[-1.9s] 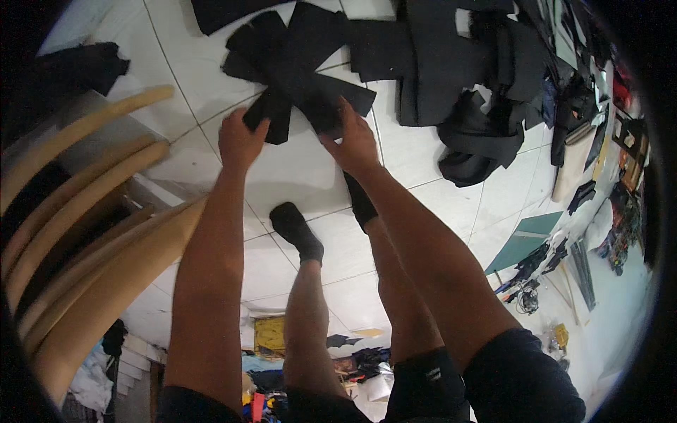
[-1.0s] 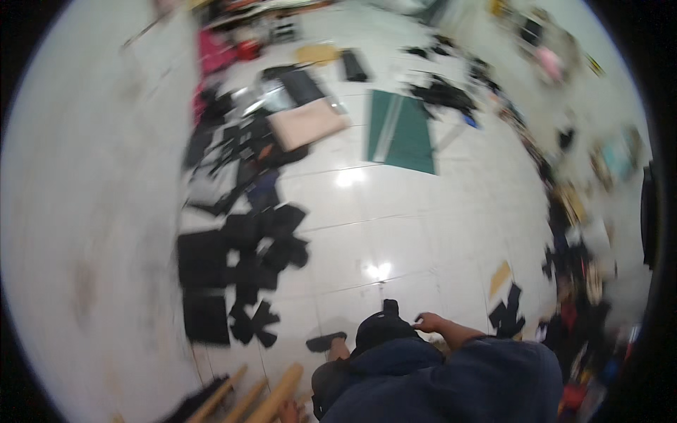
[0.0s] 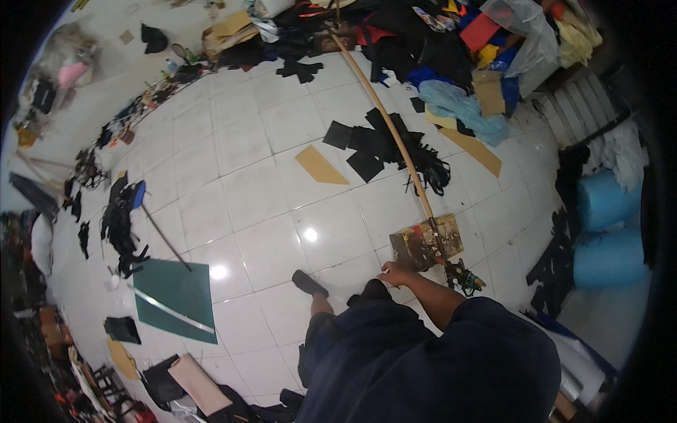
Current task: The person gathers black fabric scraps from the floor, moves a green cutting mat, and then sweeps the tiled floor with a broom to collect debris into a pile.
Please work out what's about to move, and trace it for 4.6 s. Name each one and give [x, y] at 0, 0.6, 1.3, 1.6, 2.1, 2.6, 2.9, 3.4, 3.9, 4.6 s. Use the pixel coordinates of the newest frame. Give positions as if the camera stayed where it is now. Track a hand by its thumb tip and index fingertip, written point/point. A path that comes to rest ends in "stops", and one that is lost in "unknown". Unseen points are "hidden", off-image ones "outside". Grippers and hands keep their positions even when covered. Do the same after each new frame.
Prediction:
left hand: [278, 377]/[281, 379] [175, 207]/[177, 211] [200, 130]/[197, 139] [244, 66]/[245, 73] [293, 69]/[292, 79] stops
right hand: [379, 277]/[384, 270] [377, 273]/[383, 280] [330, 97]/[337, 101] [316, 68]/[324, 75] [300, 68]/[304, 66] [294, 72]/[300, 74] stops

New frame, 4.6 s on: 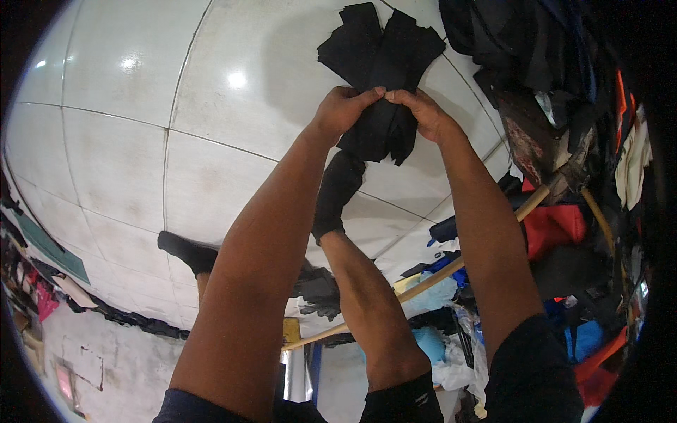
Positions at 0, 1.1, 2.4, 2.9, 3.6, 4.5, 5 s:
bunch of short black fabric strips: [381, 80] [149, 406] [151, 396] [176, 392] [194, 378] [196, 338] [201, 320]
left hand: [383, 90]/[367, 101] outside/[151, 422] [158, 422]/[159, 413] [180, 414]/[182, 407] [198, 399]/[200, 391] [197, 358]/[198, 352] [201, 340]/[204, 334]
right hand: [389, 95]/[390, 90] outside outside/[155, 415] [176, 416]/[176, 409] [194, 399]/[194, 391] [194, 356]/[193, 348] [198, 342]/[195, 333]

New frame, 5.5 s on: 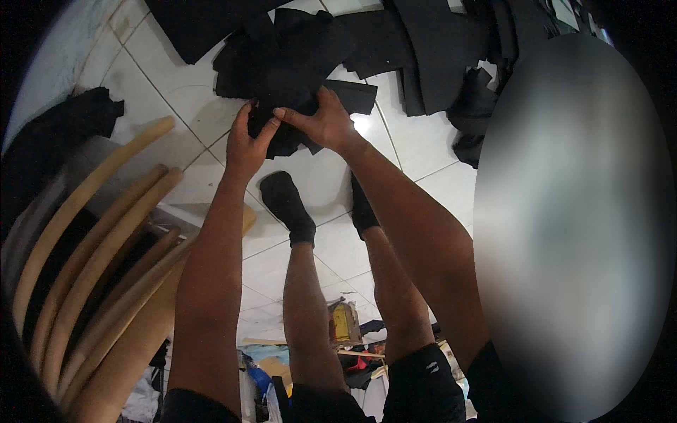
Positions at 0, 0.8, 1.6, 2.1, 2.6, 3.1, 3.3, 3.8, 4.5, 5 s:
bunch of short black fabric strips: [277, 80] [312, 94] stops
green cutting mat: [549, 212] [549, 212] [549, 212] [549, 212] [549, 212] [535, 211] [536, 209] [546, 217] [535, 226] [512, 237]
long metal ruler: [557, 202] [557, 202] [557, 202] [557, 202] [557, 202] [535, 191] [533, 193] [541, 237] [519, 270] [502, 275]
left hand: [276, 119]/[252, 103] [213, 373]/[209, 356] [482, 390]/[478, 373] [582, 275]/[579, 267] [564, 249]/[561, 241] [538, 193]/[541, 178] [541, 191]/[540, 179] [542, 213]/[539, 207] [504, 225]/[499, 217] [453, 263]/[447, 256]
right hand: [281, 119]/[316, 96] [410, 382]/[412, 377] [408, 363]/[400, 360] [511, 328]/[502, 320] [543, 267]/[535, 264] [540, 197]/[536, 203] [539, 201]/[535, 205] [520, 258]/[518, 262] [472, 313]/[472, 317] [448, 328]/[446, 331]

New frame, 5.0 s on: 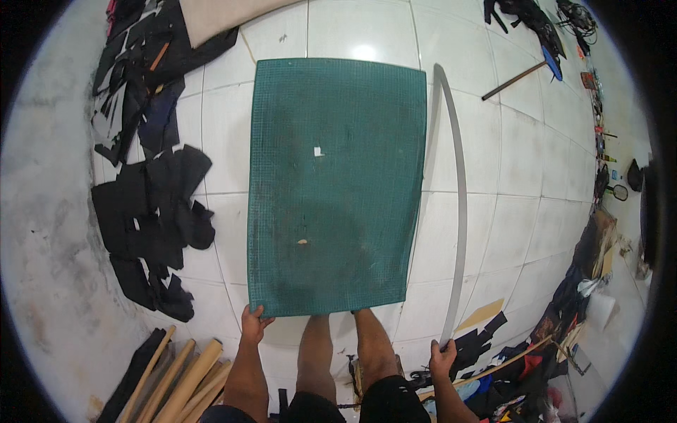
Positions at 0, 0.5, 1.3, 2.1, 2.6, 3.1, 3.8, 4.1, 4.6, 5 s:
green cutting mat: [335, 185] [316, 179] [319, 187] [315, 143] [307, 106] stops
long metal ruler: [461, 196] [420, 195] [334, 90] stops
left hand: [262, 306]/[262, 303] [244, 285]/[246, 285] [233, 275]/[232, 270] [224, 256]/[219, 250] [282, 376]/[283, 372] [158, 325]/[163, 326] [301, 239]/[287, 243] [303, 52]/[290, 84] outside outside
right hand: [434, 342]/[439, 347] [407, 345]/[416, 349] [362, 249]/[379, 239] [389, 208]/[399, 205] [429, 343]/[436, 334] [470, 359]/[464, 357] [598, 172]/[590, 175] [602, 100]/[600, 111] unknown

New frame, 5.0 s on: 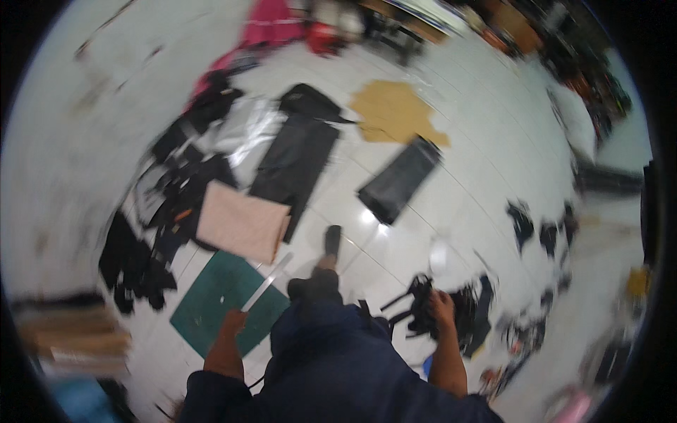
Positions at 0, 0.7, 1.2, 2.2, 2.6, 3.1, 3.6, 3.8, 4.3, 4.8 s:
stack of long black leather panels: [400, 180] [400, 180] [402, 184] [400, 186] [400, 186] [403, 184] [417, 178] [424, 178] [422, 205] [355, 282]
left hand: [255, 311]/[249, 313] [369, 195]/[359, 194] [383, 187]/[370, 184] [385, 190]/[375, 192] [386, 189]/[374, 194] [390, 187]/[383, 196] [402, 188]/[389, 201] [415, 186]/[404, 198] [415, 232]/[415, 242] [359, 317]/[372, 313]
right hand: [436, 295]/[438, 294] [418, 214]/[415, 225] [401, 203]/[405, 216] [398, 201]/[404, 212] [401, 200]/[397, 211] [402, 200]/[399, 210] [418, 197]/[416, 206] [427, 200]/[426, 208] [443, 219]/[440, 221] [382, 293]/[384, 277]

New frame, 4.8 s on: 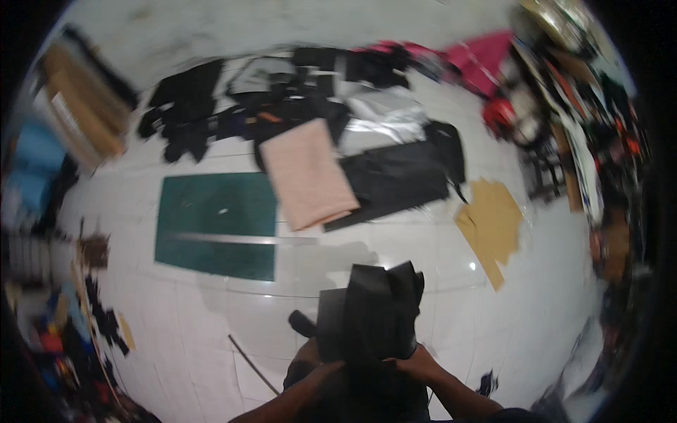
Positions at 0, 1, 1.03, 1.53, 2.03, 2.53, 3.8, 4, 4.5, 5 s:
stack of long black leather panels: [368, 328] [134, 246] [130, 244] [105, 207] [100, 182] [94, 160] [178, 90] [174, 90] [184, 85] [184, 85]
left hand: [342, 361]/[350, 365] [107, 266]/[119, 267] [104, 262]/[116, 263] [83, 215]/[94, 217] [76, 184]/[85, 185] [76, 154]/[84, 159] [166, 86]/[169, 89] [166, 86]/[169, 85] [128, 99]/[132, 95] [124, 83]/[127, 83]
right hand: [386, 362]/[394, 347] [105, 228]/[116, 227] [102, 224]/[112, 224] [91, 182]/[99, 182] [86, 164]/[94, 161] [98, 150]/[106, 143] [166, 99]/[171, 106] [163, 96]/[169, 106] [127, 116]/[133, 123] [93, 184]/[94, 192]

